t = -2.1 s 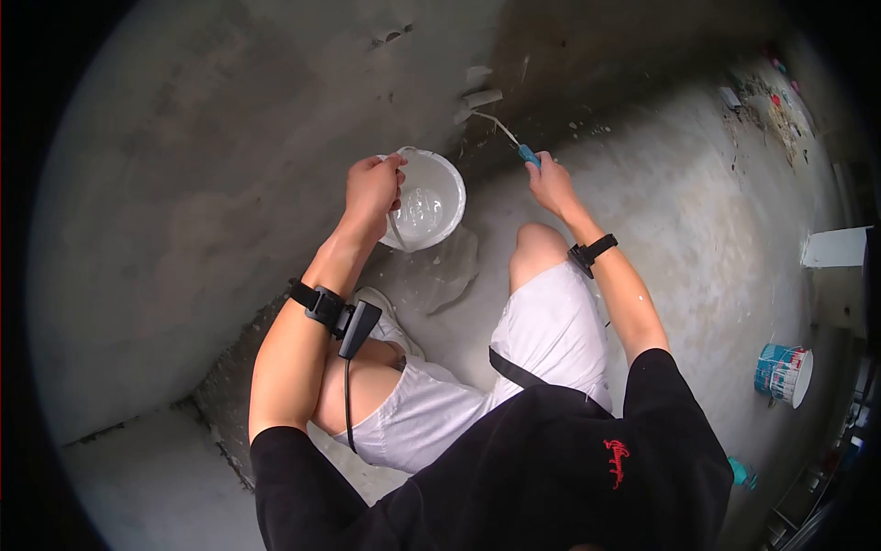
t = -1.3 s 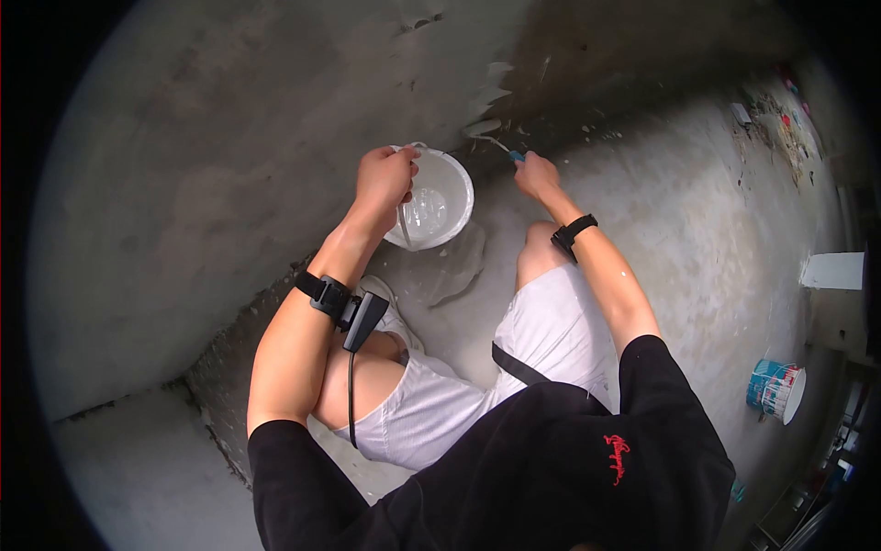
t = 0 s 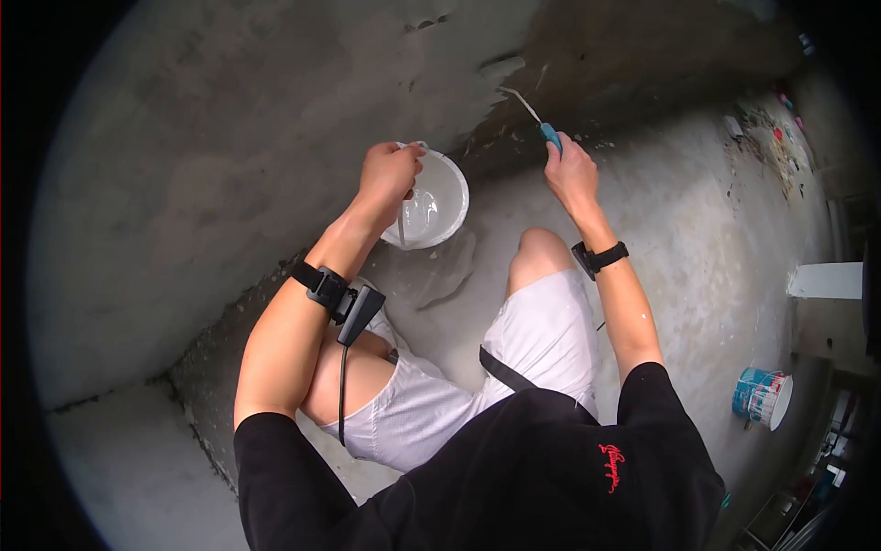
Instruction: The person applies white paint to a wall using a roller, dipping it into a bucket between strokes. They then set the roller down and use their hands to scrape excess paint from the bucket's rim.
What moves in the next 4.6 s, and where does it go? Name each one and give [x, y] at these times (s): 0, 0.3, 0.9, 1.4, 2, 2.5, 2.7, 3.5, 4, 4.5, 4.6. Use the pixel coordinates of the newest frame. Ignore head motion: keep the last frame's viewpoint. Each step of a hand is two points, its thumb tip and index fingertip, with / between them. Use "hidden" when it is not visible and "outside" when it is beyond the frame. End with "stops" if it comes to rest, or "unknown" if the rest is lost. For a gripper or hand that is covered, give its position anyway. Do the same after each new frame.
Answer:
small white paint bucket: [425, 200] [434, 192] [442, 189] [437, 187] [440, 188] [429, 189] [430, 189] [419, 197] [417, 199] [406, 197] [407, 197]
paint roller with blue handle: [527, 107] [511, 130] [534, 109] [515, 131] [540, 86] [514, 138] [503, 148] [516, 130] [496, 153] [509, 136] [507, 141]
left hand: [417, 147]/[422, 156] [424, 147]/[426, 158] [429, 143]/[437, 152] [420, 140]/[429, 149] [418, 140]/[427, 150] [416, 143]/[422, 153] [412, 144]/[418, 153] [405, 148]/[413, 158] [400, 153]/[408, 163] stops
right hand: [551, 144]/[557, 138] [529, 143]/[536, 146] [557, 138]/[562, 133] [531, 142]/[539, 146] [558, 131]/[563, 123] [534, 163]/[540, 165] [520, 163]/[529, 166] [538, 147]/[546, 145] [509, 160]/[520, 161] [531, 156]/[540, 153] [528, 155]/[538, 155]

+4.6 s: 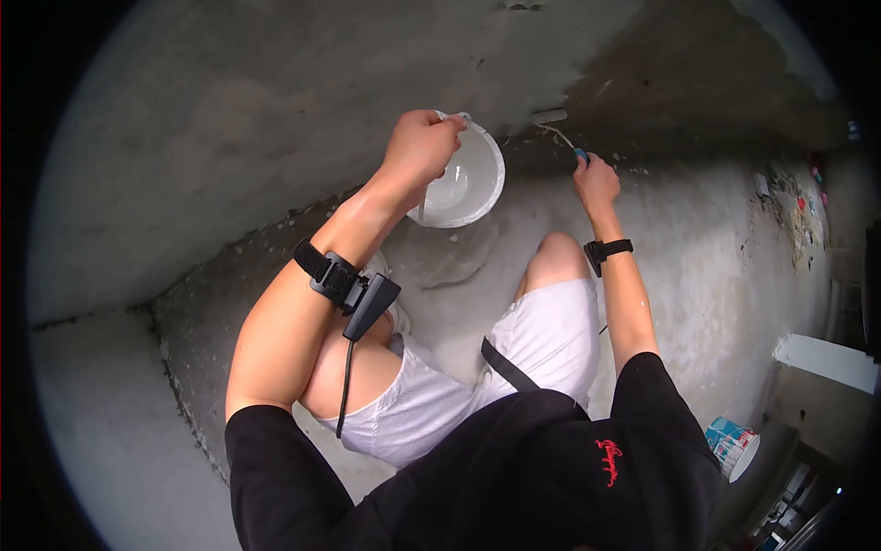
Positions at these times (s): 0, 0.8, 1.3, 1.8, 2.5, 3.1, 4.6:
small white paint bucket: [458, 176] [468, 177] [467, 182] [464, 176] [482, 176] [488, 172] [492, 184]
paint roller with blue handle: [562, 136] [563, 139] [561, 151] [550, 152] [550, 146] [557, 139] [657, 65]
left hand: [459, 121]/[464, 133] [479, 116]/[480, 131] [462, 118]/[466, 134] [456, 118]/[459, 131] [476, 118]/[480, 131] [486, 117]/[489, 130] [489, 123]/[493, 136]
right hand: [580, 157]/[588, 159] [574, 162]/[583, 160] [570, 168]/[576, 171] [559, 165]/[567, 166] [559, 157]/[566, 160] [568, 152]/[573, 158] [660, 118]/[670, 111]

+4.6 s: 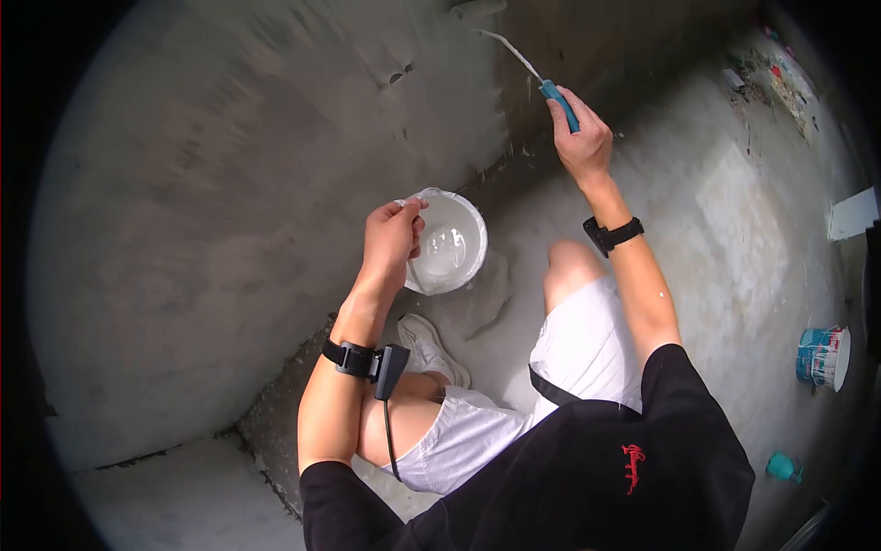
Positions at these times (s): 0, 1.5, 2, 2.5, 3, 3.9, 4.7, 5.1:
paint roller with blue handle: [522, 59] [499, 184] [512, 154] [536, 88] outside [507, 123] [436, 118] [442, 123]
right hand: [554, 103]/[560, 90] [512, 195]/[514, 192] [531, 159]/[538, 158] [572, 115]/[576, 106] [570, 39]/[574, 18] [541, 162]/[543, 142] [482, 174]/[478, 144] [488, 181]/[482, 150]

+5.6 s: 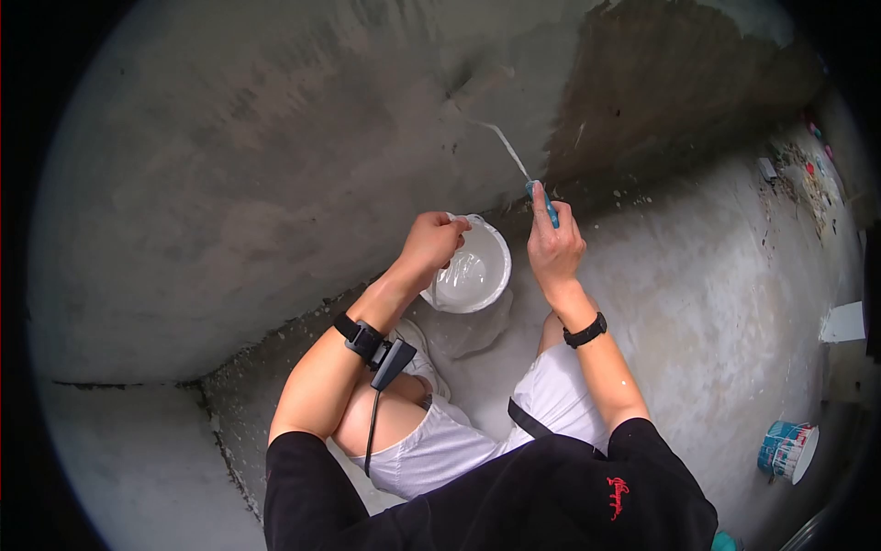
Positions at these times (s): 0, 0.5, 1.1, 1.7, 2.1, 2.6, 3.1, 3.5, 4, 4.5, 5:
paint roller with blue handle: [512, 152] [526, 161] [526, 152] [511, 153] [509, 147] [510, 167] [536, 155] [563, 178] [526, 146] [571, 158] [548, 79]
right hand: [546, 216]/[538, 183] [547, 218]/[551, 192] [546, 208]/[552, 186] [530, 215]/[538, 192] [525, 207]/[534, 183] [532, 225]/[539, 202] [567, 205]/[567, 181] [580, 219]/[584, 200] [562, 198]/[563, 176] [587, 207]/[594, 191] [562, 152]/[575, 126]

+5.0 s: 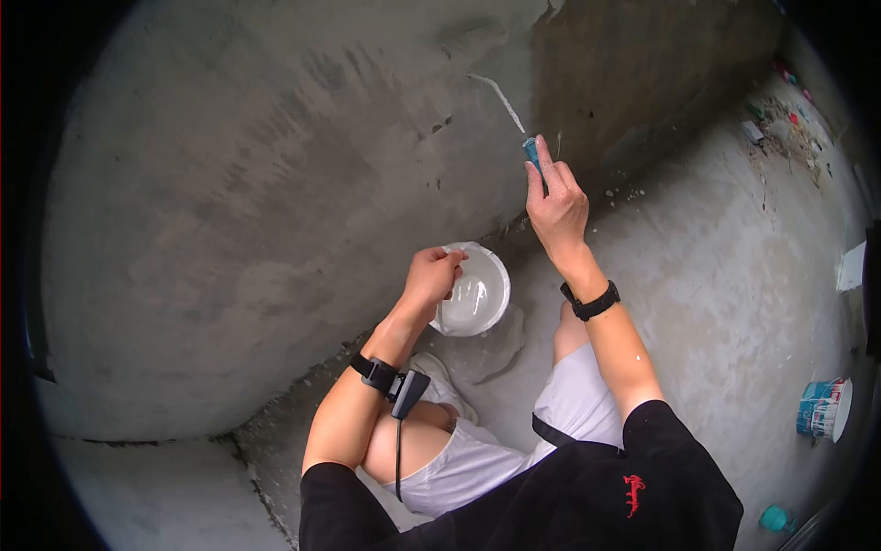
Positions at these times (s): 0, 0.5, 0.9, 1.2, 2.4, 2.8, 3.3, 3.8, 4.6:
small white paint bucket: [469, 291] [477, 292] [480, 292] [472, 295] [472, 291] [477, 296] [475, 297] [495, 295] [553, 322]
paint roller with blue handle: [507, 105] [514, 200] [520, 264] [519, 281] [526, 313] [496, 310] [496, 311] [512, 313] [562, 360]
left hand: [458, 250]/[465, 260] [465, 252]/[471, 261] [460, 251]/[466, 258] [455, 252]/[461, 260] [458, 252]/[463, 259] [470, 255]/[474, 265] [467, 258]/[472, 268] [486, 255]/[495, 266] [566, 337]/[568, 349]
right hand: [533, 171]/[540, 144] [536, 247]/[541, 225] [535, 278]/[539, 278] [532, 292]/[536, 290] [573, 341]/[573, 322] [527, 323]/[529, 307] [537, 320]/[536, 316] [541, 323]/[545, 311] [572, 390]/[569, 361]

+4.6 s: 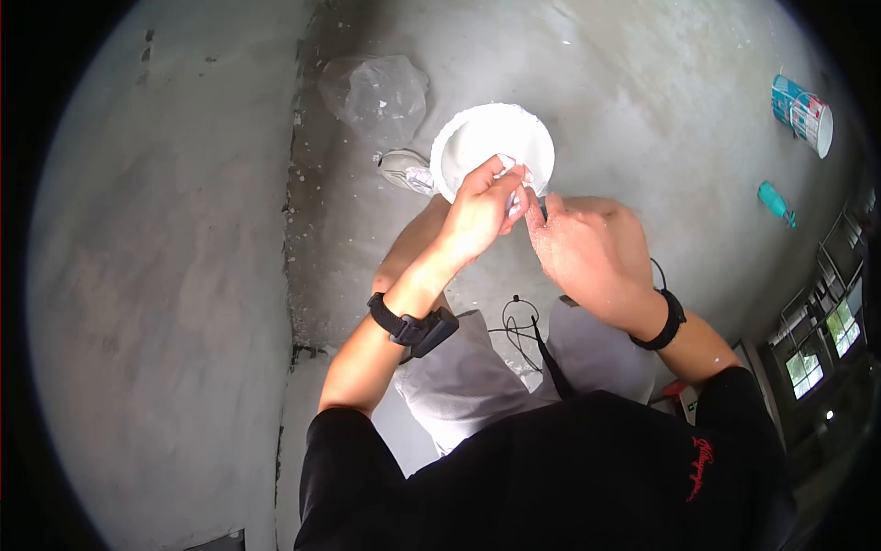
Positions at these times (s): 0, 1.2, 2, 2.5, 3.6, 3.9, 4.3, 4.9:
small white paint bucket: [491, 152] [474, 198] [479, 180] [472, 182] [501, 199] [451, 175] [375, 211] [441, 196]
paint roller with blue handle: [527, 193] [510, 228] [516, 225] [506, 218] [639, 274] [643, 187] [657, 57] hidden
left hand: [520, 169]/[531, 183] [461, 184]/[466, 194] [490, 184]/[496, 194] [458, 166]/[465, 176] [463, 189]/[474, 199] [417, 189]/[435, 195] [376, 228]/[396, 224] [437, 231]/[450, 226]
right hand: [557, 232]/[538, 192] [534, 260]/[522, 232] [541, 265]/[528, 228] [524, 249]/[519, 237] [663, 323]/[679, 299] [698, 263]/[712, 243] [733, 141]/[741, 122] unknown

